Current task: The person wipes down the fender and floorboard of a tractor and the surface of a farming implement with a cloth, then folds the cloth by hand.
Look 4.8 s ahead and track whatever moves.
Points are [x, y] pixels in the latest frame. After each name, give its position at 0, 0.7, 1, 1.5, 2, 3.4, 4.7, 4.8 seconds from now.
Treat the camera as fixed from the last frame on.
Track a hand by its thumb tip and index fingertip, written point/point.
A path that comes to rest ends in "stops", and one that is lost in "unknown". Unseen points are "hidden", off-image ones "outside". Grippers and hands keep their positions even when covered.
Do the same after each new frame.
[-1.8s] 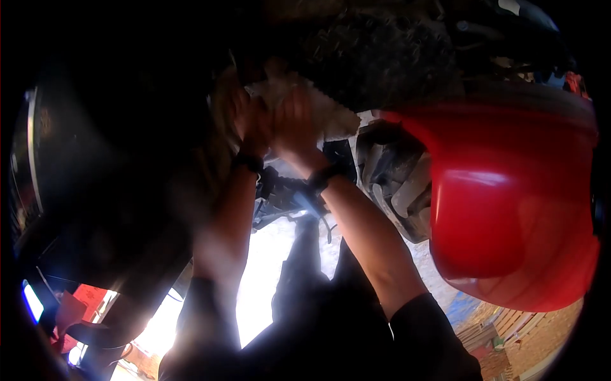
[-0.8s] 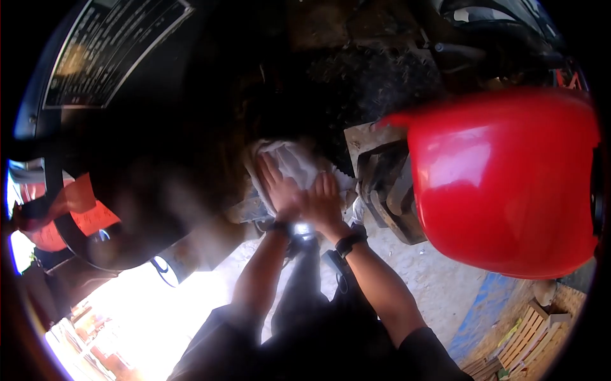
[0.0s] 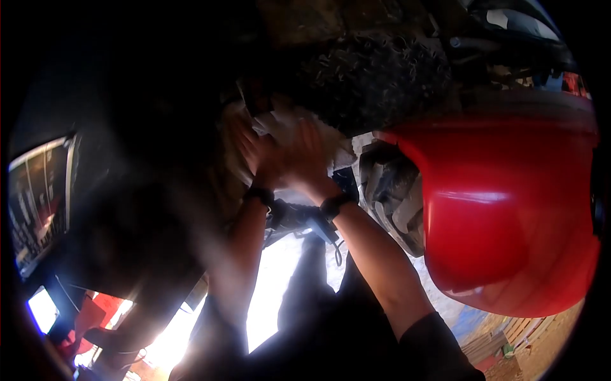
grey-beige cleaning cloth: [283, 138] [283, 133] [296, 171] [301, 194] [291, 159] [293, 156] [403, 290] [401, 295]
left hand: [277, 132]/[241, 117] [274, 127]/[246, 110] [296, 174]/[281, 160] [301, 194]/[272, 173] [297, 155]/[269, 133] [283, 161]/[257, 142] outside outside
right hand: [273, 154]/[288, 134] [274, 149]/[290, 124] [292, 198]/[310, 175] [298, 217]/[315, 196] [278, 178]/[293, 156] [275, 180]/[278, 153] [407, 301]/[406, 292] [411, 306]/[406, 297]

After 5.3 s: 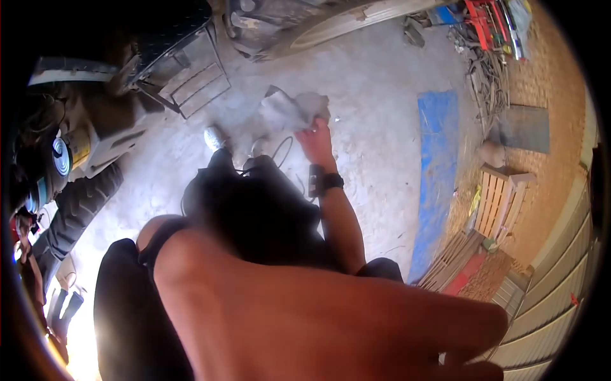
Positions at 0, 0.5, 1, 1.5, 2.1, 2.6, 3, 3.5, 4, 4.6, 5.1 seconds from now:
grey-beige cleaning cloth: [294, 110] [314, 127] [289, 75] [187, 27] [155, 14] [146, 12] hidden hidden hidden [166, 18] [128, 69]
left hand: [443, 337]/[500, 327] [437, 293]/[475, 286] [278, 97]/[254, 80] [178, 31]/[158, 22] [155, 30]/[136, 33] [150, 17]/[134, 12] [141, 16]/[130, 7] [144, 12]/[133, 4] [158, 16]/[145, 9] [171, 45]/[174, 35] [129, 92]/[130, 83]
right hand: [316, 119]/[307, 115] [331, 131]/[321, 125] [297, 88]/[289, 88] [199, 42]/[197, 36] [162, 29]/[162, 15] [146, 31]/[141, 16] [138, 18]/[137, 2] [136, 15]/outside [144, 16]/outside [166, 55]/[170, 43] [126, 103]/[128, 88]

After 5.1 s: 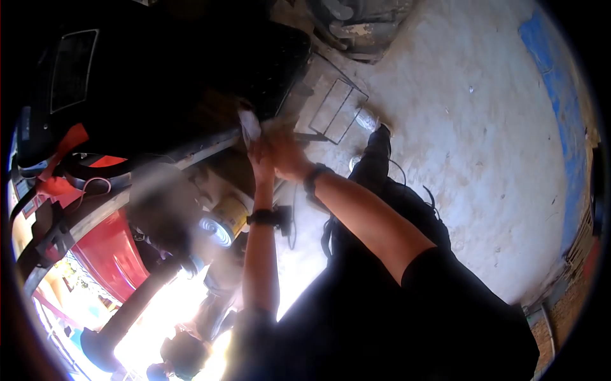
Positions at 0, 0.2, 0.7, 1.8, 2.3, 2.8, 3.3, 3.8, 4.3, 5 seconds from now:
grey-beige cleaning cloth: [252, 124] [266, 143] [502, 123] [559, 95] hidden hidden hidden hidden hidden hidden
left hand: [266, 145]/[262, 135] [274, 154]/[269, 145] [356, 131]/[354, 125] [557, 89]/[552, 77] unknown
right hand: [270, 157]/[265, 142] [293, 153]/[286, 141] [505, 124]/[498, 120] [560, 111]/[560, 99] unknown

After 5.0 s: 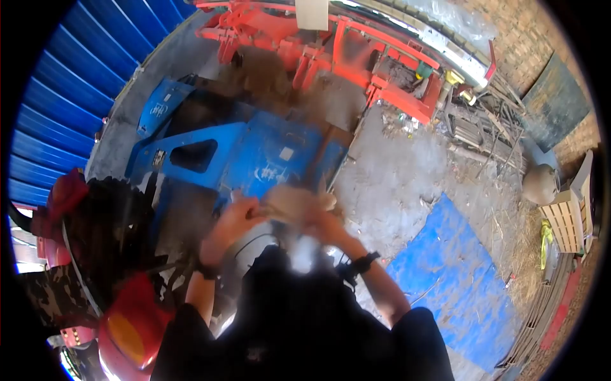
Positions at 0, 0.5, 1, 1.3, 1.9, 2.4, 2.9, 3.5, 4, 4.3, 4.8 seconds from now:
grey-beige cleaning cloth: [296, 205] [256, 191] [218, 126] [208, 150] [199, 120] [213, 159] [242, 149] [255, 152] [252, 154] [252, 152] [257, 151]
left hand: [264, 217]/[249, 214] [237, 187]/[238, 182] [217, 150]/[222, 152] [197, 139]/[204, 142] [183, 127]/[187, 130] [194, 143]/[194, 144] [223, 138]/[220, 135] [254, 152]/[250, 138] stops
right hand: [304, 229]/[304, 221] [280, 183]/[281, 179] [228, 132]/[229, 122] [223, 158]/[226, 148] [227, 134]/[231, 131] [231, 167]/[237, 166] [262, 163]/[264, 157] [270, 151]/[277, 142] [263, 147]/[268, 135] [255, 144]/[255, 130] [266, 138]/[278, 127]

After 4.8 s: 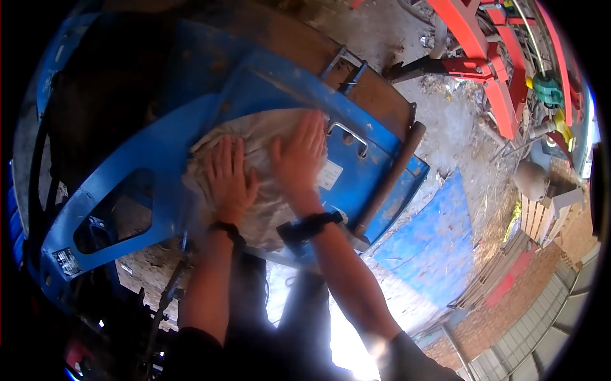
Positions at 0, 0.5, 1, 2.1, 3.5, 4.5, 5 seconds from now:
grey-beige cleaning cloth: [260, 176] [247, 169] [247, 174] [240, 178] [231, 193] [259, 214] [257, 215]
left hand: [251, 169]/[238, 138] [252, 169]/[238, 141] [256, 170]/[239, 143] [260, 171]/[238, 146] [245, 183]/[228, 163] [264, 209]/[256, 190] [269, 224]/[273, 209]
right hand: [280, 138]/[313, 111] [253, 125]/[267, 85] [240, 139]/[231, 103] [238, 144]/[234, 112] [234, 179]/[244, 148] [273, 217]/[286, 192] [276, 226]/[298, 208]

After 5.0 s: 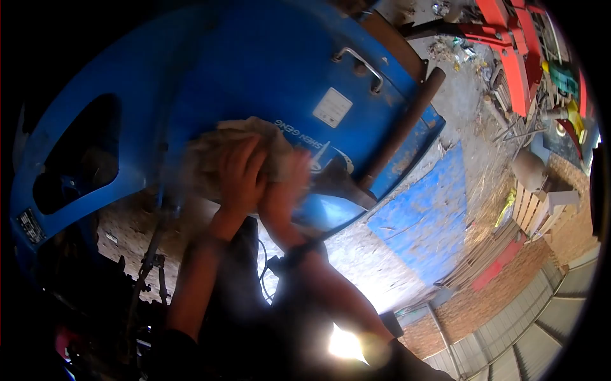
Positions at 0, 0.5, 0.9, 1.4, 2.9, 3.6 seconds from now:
grey-beige cleaning cloth: [243, 157] [204, 153] [198, 155] [254, 192] [284, 209] [281, 210]
left hand: [258, 168]/[263, 148] [213, 162]/[211, 144] [206, 172]/[184, 150] [274, 208]/[272, 197] [278, 225]/[271, 210] [277, 222]/[263, 208]
right hand: [266, 172]/[294, 150] [211, 156]/[237, 126] [212, 167]/[210, 135] [293, 217]/[291, 195] [357, 304]/[372, 285] [314, 260]/[314, 248]

